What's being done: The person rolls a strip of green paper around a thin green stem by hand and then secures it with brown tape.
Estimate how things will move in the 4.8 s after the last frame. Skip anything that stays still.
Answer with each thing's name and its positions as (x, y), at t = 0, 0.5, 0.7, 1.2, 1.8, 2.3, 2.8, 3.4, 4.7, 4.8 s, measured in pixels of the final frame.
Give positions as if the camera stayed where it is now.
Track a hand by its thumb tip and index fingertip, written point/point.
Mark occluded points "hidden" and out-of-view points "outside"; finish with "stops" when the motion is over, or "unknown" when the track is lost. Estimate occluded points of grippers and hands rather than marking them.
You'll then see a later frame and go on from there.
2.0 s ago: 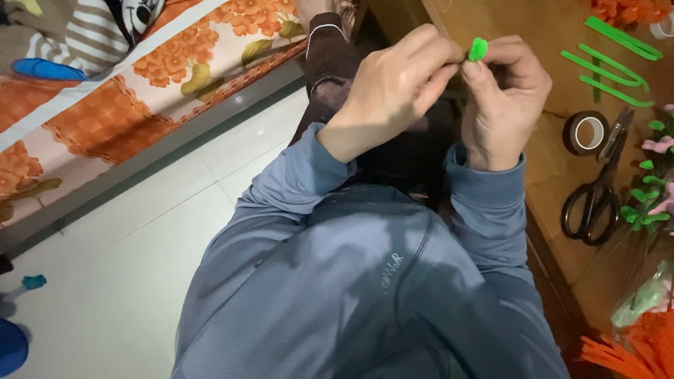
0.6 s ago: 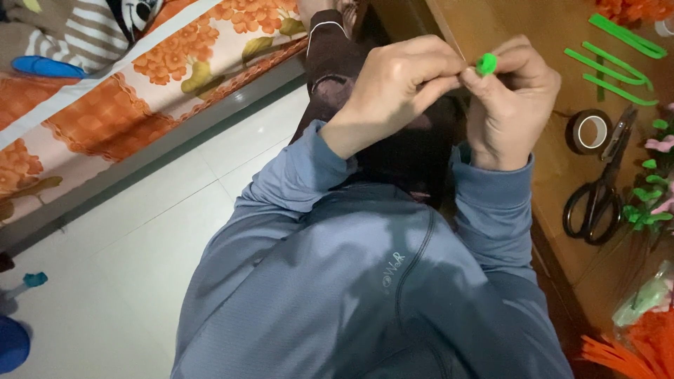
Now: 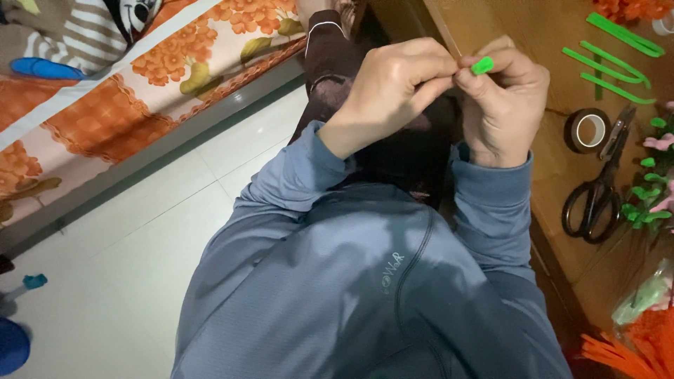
green-tipped stem wrapped in brown tape: (479, 67) (470, 60) (467, 61) (474, 59) (480, 56) (492, 58) (487, 63) (484, 55) (474, 60) (475, 59)
right hand: (457, 73)/(472, 67) (461, 85)/(466, 66) (459, 76)/(463, 62) (458, 70)/(472, 71) (466, 68)/(473, 63) (472, 67)/(482, 63) (467, 74)/(485, 72) (467, 66)/(475, 67) (459, 82)/(469, 53) (464, 79)/(467, 53)

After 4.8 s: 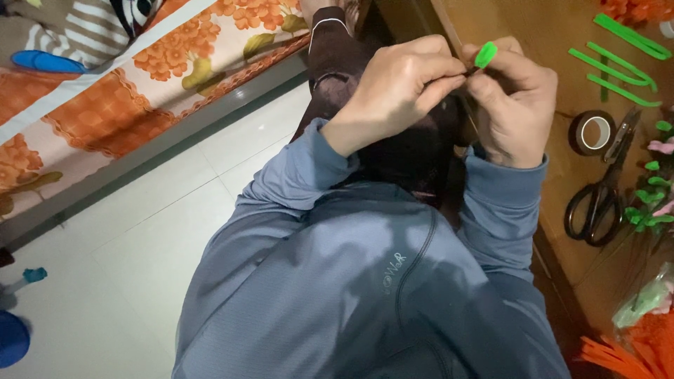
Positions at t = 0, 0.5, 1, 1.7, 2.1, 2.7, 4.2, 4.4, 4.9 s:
green-tipped stem wrapped in brown tape: (482, 59) (500, 50) (488, 64) (488, 57) (494, 54) (491, 59) (489, 54) (497, 52) (501, 49)
left hand: (463, 79)/(462, 79) (468, 79)/(475, 69) (462, 78)/(466, 77) (462, 77)/(465, 75) (465, 76)/(467, 67) (466, 77)/(466, 75) (462, 79)/(463, 77) (463, 76)/(467, 67) (463, 77)/(466, 76)
right hand: (471, 79)/(474, 52) (481, 62)/(489, 67) (470, 78)/(478, 54) (467, 77)/(480, 60) (470, 64)/(483, 63) (469, 73)/(474, 60) (468, 75)/(474, 65) (473, 65)/(478, 67) (471, 69)/(488, 71)

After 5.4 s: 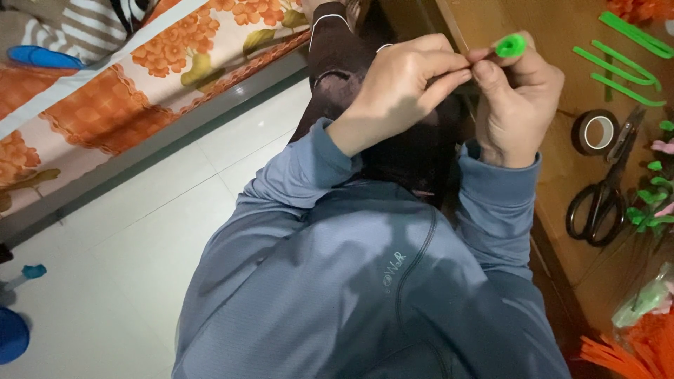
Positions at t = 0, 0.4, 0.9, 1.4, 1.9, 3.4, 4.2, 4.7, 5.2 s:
green-tipped stem wrapped in brown tape: (504, 49) (499, 37) (502, 41) (500, 42) (503, 41) (495, 57) outside outside outside
left hand: (469, 73)/(468, 72) (465, 66)/(465, 69) (467, 71)/(461, 75) (465, 69)/(464, 72) (471, 82)/(477, 51) (472, 76)/(471, 74) (474, 5)/(467, 2) outside outside
right hand: (474, 64)/(482, 65) (475, 61)/(486, 45) (470, 58)/(483, 68) (476, 64)/(479, 54) (475, 60)/(488, 66) (473, 64)/(481, 70) unknown

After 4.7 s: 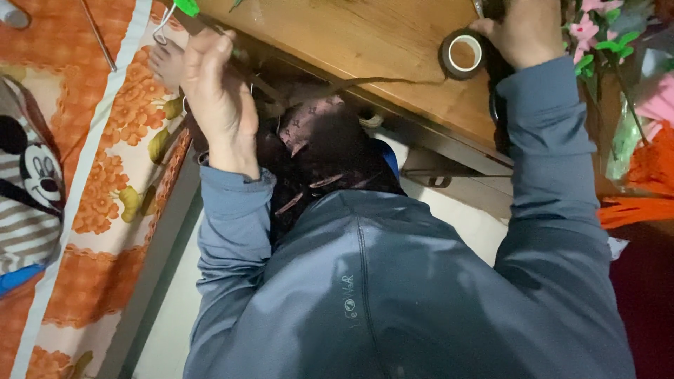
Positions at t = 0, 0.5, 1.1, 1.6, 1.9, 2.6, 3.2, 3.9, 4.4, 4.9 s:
green-tipped stem wrapped in brown tape: (194, 14) (192, 20) (221, 45) (229, 50) (234, 49) (217, 44) (267, 59) (295, 51) (294, 62) (296, 60)
small metal thread snips: hidden hidden (346, 77) (279, 93) (280, 98) (303, 79) hidden hidden hidden (275, 60)
left hand: (227, 41)/(220, 46) (223, 48)/(217, 50) (240, 67)/(237, 67) (249, 73)/(246, 72) (256, 75)/(250, 72) (242, 69)/(241, 70) (283, 91)/(284, 91) (288, 94)/(293, 93) (283, 99)/(292, 96) (287, 96)/(294, 91)

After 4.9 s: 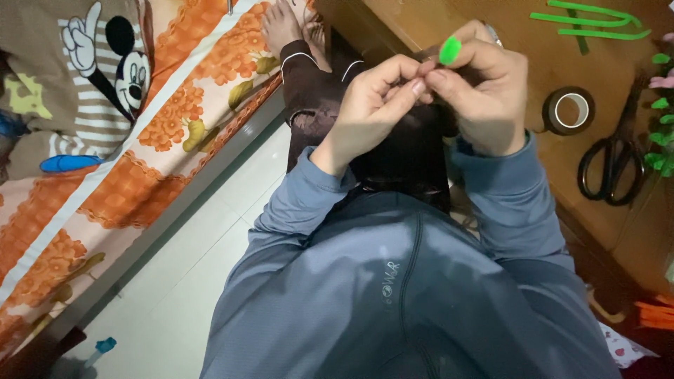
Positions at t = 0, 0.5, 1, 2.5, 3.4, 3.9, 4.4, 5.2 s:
green-tipped stem wrapped in brown tape: (447, 55) (441, 64) (447, 61) (427, 78) (424, 84) stops
left hand: (421, 84)/(427, 82) (414, 79)/(415, 87) (418, 80)/(417, 91) (420, 79)/(420, 75) (420, 90)/(418, 84) (421, 83)/(425, 78) stops
right hand: (424, 70)/(427, 66) (420, 70)/(422, 68) (423, 71)/(429, 72) (417, 79)/(427, 63) (426, 87)/(435, 75) (431, 81)/(439, 81) (433, 76)/(437, 87) (431, 86)/(441, 84)

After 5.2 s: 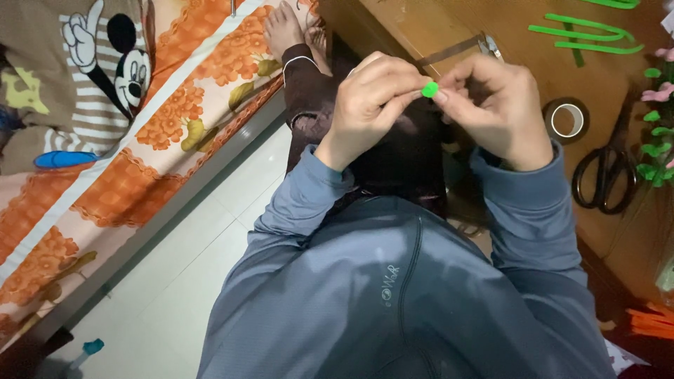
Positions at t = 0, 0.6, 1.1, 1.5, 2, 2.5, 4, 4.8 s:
green-tipped stem wrapped in brown tape: (430, 91) (426, 91) (426, 85) (435, 70) (429, 82) (440, 95) (429, 86) (420, 78)
left hand: (423, 88)/(429, 82) (421, 90)/(422, 85) (421, 86)/(422, 80) (426, 82)/(424, 69) (418, 81)/(420, 74) (420, 97)/(428, 83) (414, 77)/(429, 75) (413, 74)/(422, 69)
right hand: (433, 92)/(444, 90) (436, 97)/(431, 102) (437, 86)/(431, 95) (434, 72)/(433, 72) (426, 97)/(441, 76) (445, 97)/(446, 98) (436, 90)/(436, 91) (427, 83)/(436, 72)

